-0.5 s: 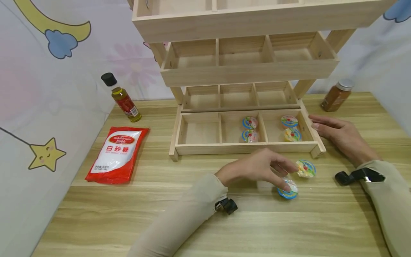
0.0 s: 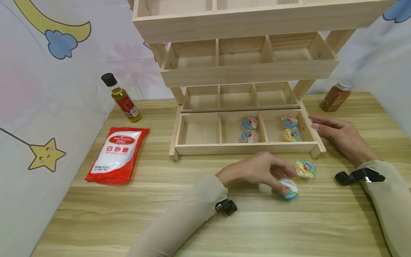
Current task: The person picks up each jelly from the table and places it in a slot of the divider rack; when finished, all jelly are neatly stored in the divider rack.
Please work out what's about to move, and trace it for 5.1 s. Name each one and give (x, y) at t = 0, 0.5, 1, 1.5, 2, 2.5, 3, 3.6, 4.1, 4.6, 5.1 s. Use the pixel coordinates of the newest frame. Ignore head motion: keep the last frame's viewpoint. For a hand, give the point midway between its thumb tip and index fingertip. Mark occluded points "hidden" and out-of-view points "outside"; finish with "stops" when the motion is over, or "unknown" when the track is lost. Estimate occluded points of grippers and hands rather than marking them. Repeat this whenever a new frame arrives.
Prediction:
white jelly cup with blue-rimmed lid: (288, 189) (288, 189) (288, 190) (286, 187) (279, 171) (259, 152) (238, 134) (217, 121) (210, 119) (209, 121) (209, 123)
left hand: (286, 184) (285, 187) (284, 190) (282, 185) (274, 170) (256, 153) (235, 134) (215, 122) (207, 118) (207, 120) (208, 122)

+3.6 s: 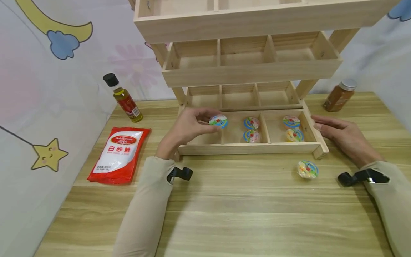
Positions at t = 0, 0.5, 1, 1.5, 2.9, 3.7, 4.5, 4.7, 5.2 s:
left hand: (217, 122) (209, 118) (208, 120) (209, 122) (207, 121) (262, 130) (299, 151) (302, 157) (302, 164)

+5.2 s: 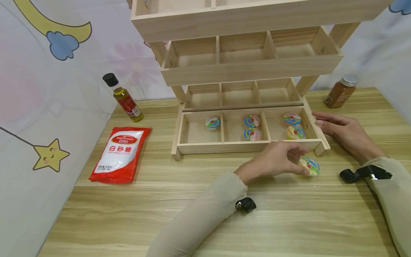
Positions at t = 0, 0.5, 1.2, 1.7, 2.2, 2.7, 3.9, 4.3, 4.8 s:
yellow jelly cup: (310, 167) (309, 167) (310, 168) (308, 168) (299, 159) (277, 146) (219, 125) (209, 125) (209, 129)
left hand: (303, 162) (303, 166) (305, 168) (303, 167) (294, 159) (273, 147) (217, 126) (207, 126) (206, 130)

